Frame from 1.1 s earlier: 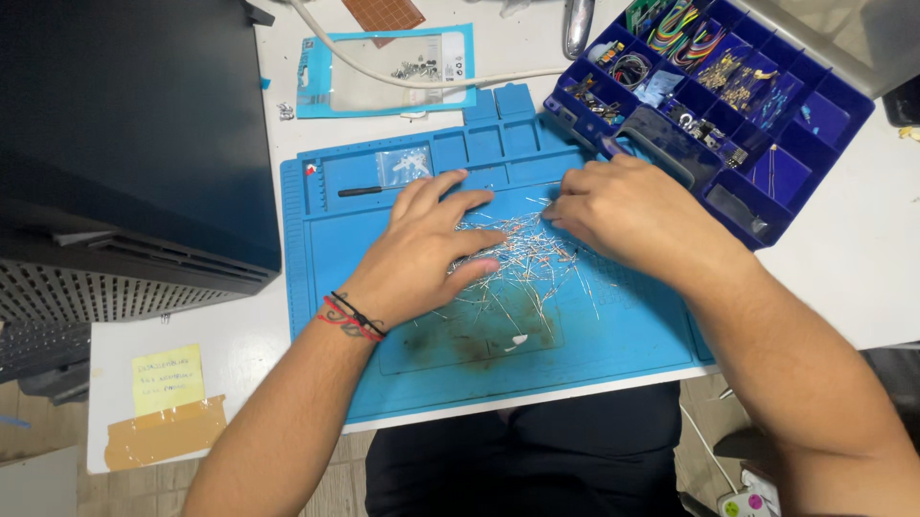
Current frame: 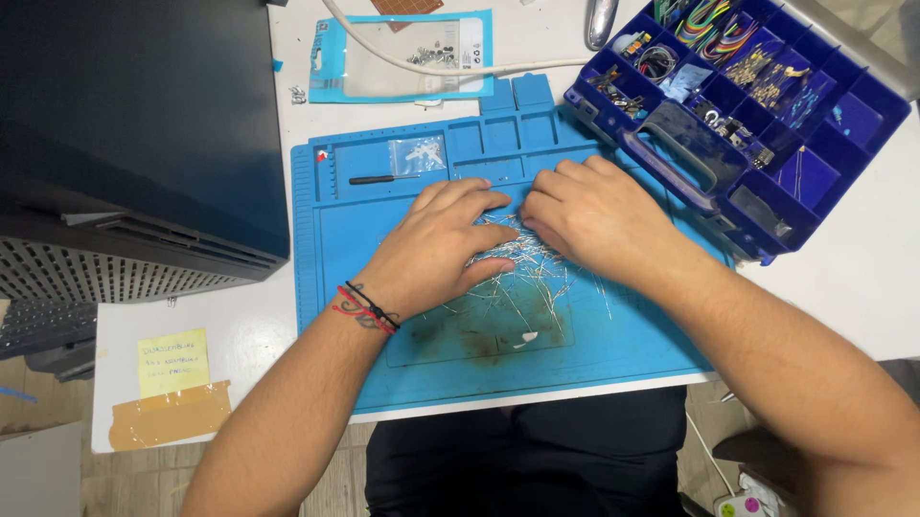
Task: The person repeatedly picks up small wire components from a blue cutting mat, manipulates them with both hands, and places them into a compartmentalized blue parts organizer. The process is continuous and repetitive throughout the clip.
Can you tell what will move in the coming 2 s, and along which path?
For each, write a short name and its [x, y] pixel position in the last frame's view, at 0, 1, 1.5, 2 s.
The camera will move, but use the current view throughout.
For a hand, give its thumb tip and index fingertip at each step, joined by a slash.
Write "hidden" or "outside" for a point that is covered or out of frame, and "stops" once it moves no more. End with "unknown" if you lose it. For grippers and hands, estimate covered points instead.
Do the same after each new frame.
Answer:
left hand: [507, 266]/[509, 240] [516, 271]/[519, 229] [518, 272]/[522, 236] [530, 254]/[533, 236]
right hand: [527, 216]/[536, 211] [556, 247]/[562, 233] [559, 247]/[564, 239] [542, 240]/[557, 236]

